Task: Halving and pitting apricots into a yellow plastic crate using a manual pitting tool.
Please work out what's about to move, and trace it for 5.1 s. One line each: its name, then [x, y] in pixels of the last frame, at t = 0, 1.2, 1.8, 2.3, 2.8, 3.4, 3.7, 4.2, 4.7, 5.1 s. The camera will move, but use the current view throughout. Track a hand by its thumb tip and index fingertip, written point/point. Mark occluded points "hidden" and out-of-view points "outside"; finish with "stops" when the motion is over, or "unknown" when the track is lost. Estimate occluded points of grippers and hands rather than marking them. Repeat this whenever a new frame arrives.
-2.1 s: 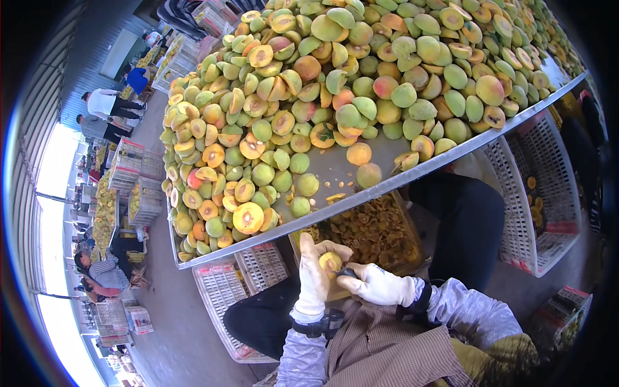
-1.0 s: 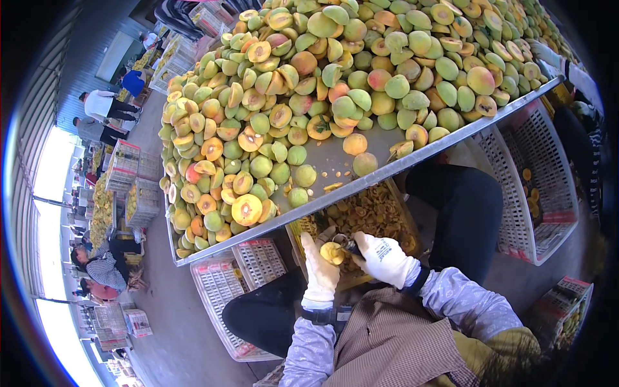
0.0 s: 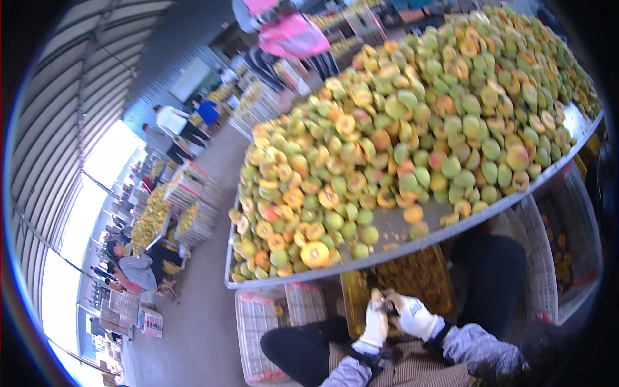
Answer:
metal pitting tool with dark handle: [390, 307] [390, 324] [415, 297] [407, 304] [405, 304] [406, 304] [404, 303] [404, 302] [410, 293] [409, 291]
yellow apricot half: [380, 304] [385, 313] [318, 291] hidden hidden hidden hidden hidden hidden hidden
green apricot half with orange flesh: [368, 235] [368, 235] [368, 235] [368, 235] [373, 231] [353, 231] [352, 253] [352, 256] [359, 272] [364, 275]
left hand: [375, 293]/[389, 293] [365, 288]/[378, 312] [323, 288]/[321, 293] [346, 253]/[349, 243] [375, 241]/[376, 222] [362, 240]/[349, 213] [352, 258]/[351, 243] [342, 255]/[347, 242] [335, 262]/[364, 257] [342, 263]/[367, 258]
right hand: [389, 319]/[388, 302] [384, 328]/[389, 341] [411, 303]/[420, 298] [403, 311]/[412, 304] [401, 312]/[411, 306] [403, 312]/[412, 306] [401, 311]/[410, 304] [401, 310]/[409, 303] [405, 300]/[414, 294] [403, 299]/[408, 292]

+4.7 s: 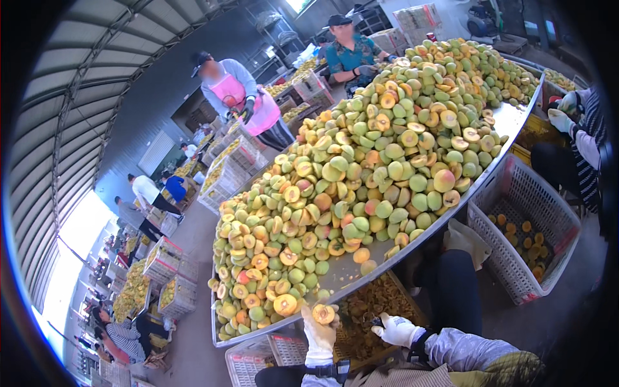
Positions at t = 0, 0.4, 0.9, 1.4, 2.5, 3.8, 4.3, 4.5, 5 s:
metal pitting tool with dark handle: [377, 322] [374, 320] [367, 317] [362, 330] [361, 345] [378, 328] [387, 325] [388, 326] [378, 334]
green apricot half with orange flesh: [323, 313] [327, 314] [342, 315] [350, 323] [352, 334] [355, 334] [354, 336] [267, 347] hidden
left hand: [300, 307]/[325, 300] [306, 308]/[327, 301] [326, 311]/[340, 301] [333, 318]/[353, 315] [337, 324]/[356, 330] [355, 335]/[354, 330] [352, 336]/[351, 332] [266, 348]/[265, 342] [330, 294]/[317, 295]
right hand: [374, 329]/[383, 323] [370, 328]/[374, 322] [366, 323]/[369, 324] [358, 336]/[367, 333] [359, 346]/[363, 358] [378, 336]/[381, 325] [388, 331]/[393, 324] [387, 332]/[394, 324] [378, 339]/[383, 331]

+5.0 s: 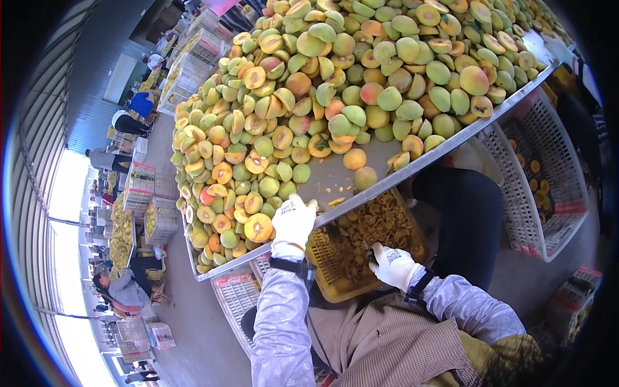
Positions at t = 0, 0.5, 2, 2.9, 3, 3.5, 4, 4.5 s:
metal pitting tool with dark handle: [371, 255] [356, 252] [362, 256] [371, 254] [370, 254] [352, 247] [350, 262] [360, 265]
small green apricot half: [310, 227] [316, 245] [352, 267] hidden hidden hidden hidden hidden
green apricot half with yellow flesh: [269, 186] [269, 186] [269, 186] [268, 184] [270, 181] [323, 236] [335, 255] [345, 260]
left hand: [314, 205]/[298, 204] [297, 231]/[322, 228] [341, 252]/[351, 252] [278, 190]/[260, 174] [279, 190]/[261, 173] [301, 233]/[319, 218] [308, 240]/[344, 243] [317, 253]/[342, 245]
right hand: [372, 264]/[377, 251] [353, 265]/[361, 251] [373, 260]/[374, 253] [372, 262]/[378, 253] [370, 262]/[377, 252] [348, 260]/[357, 245] [348, 275]/[358, 260] [358, 273]/[364, 282]

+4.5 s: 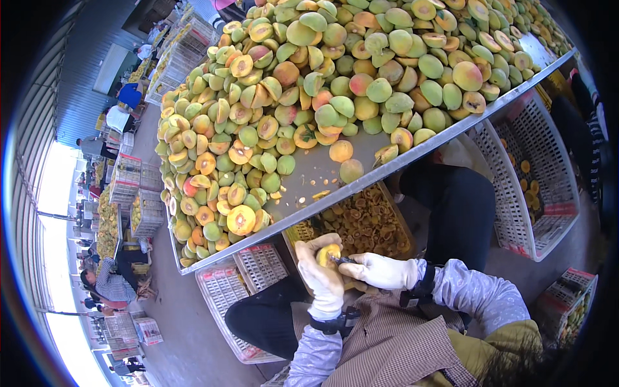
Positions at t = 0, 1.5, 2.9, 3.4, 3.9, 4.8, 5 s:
metal pitting tool with dark handle: [344, 261] [350, 239] [366, 236] [361, 248] [351, 245] [334, 261] [337, 264]
green apricot half with yellow flesh: [329, 256] [329, 251] [297, 276] hidden hidden hidden hidden
green apricot half: [271, 181] [271, 181] [271, 181] [271, 181] [289, 186] [321, 257] [325, 259]
left hand: [300, 248]/[326, 241] [333, 249]/[330, 236] [296, 271]/[286, 256] [259, 200]/[247, 193] [299, 189]/[285, 171] [302, 236]/[332, 242] [307, 234]/[337, 247]
right hand: [343, 270]/[348, 278] [348, 251]/[356, 249] [371, 244]/[375, 235] [363, 255]/[368, 245] [353, 252]/[360, 240] [335, 270]/[333, 245] [339, 273]/[335, 247]

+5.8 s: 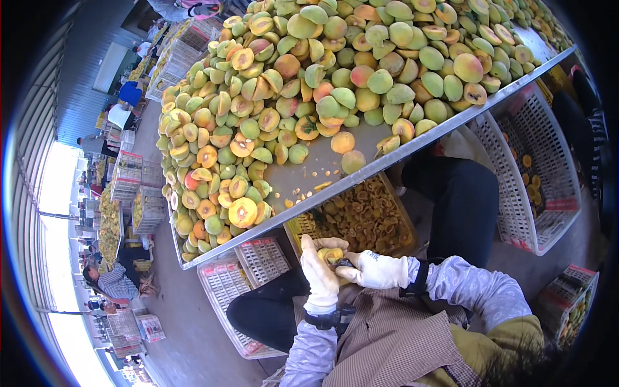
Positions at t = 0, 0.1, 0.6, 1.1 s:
metal pitting tool with dark handle: [343, 263] [339, 266] [354, 278] [346, 240]
left hand: [303, 242]/[334, 247] [302, 243]/[332, 249] [311, 237]/[329, 251] [334, 248]/[336, 239]
right hand: [339, 268]/[344, 271] [339, 268]/[347, 284] [347, 263]/[353, 287] [346, 245]/[353, 249]

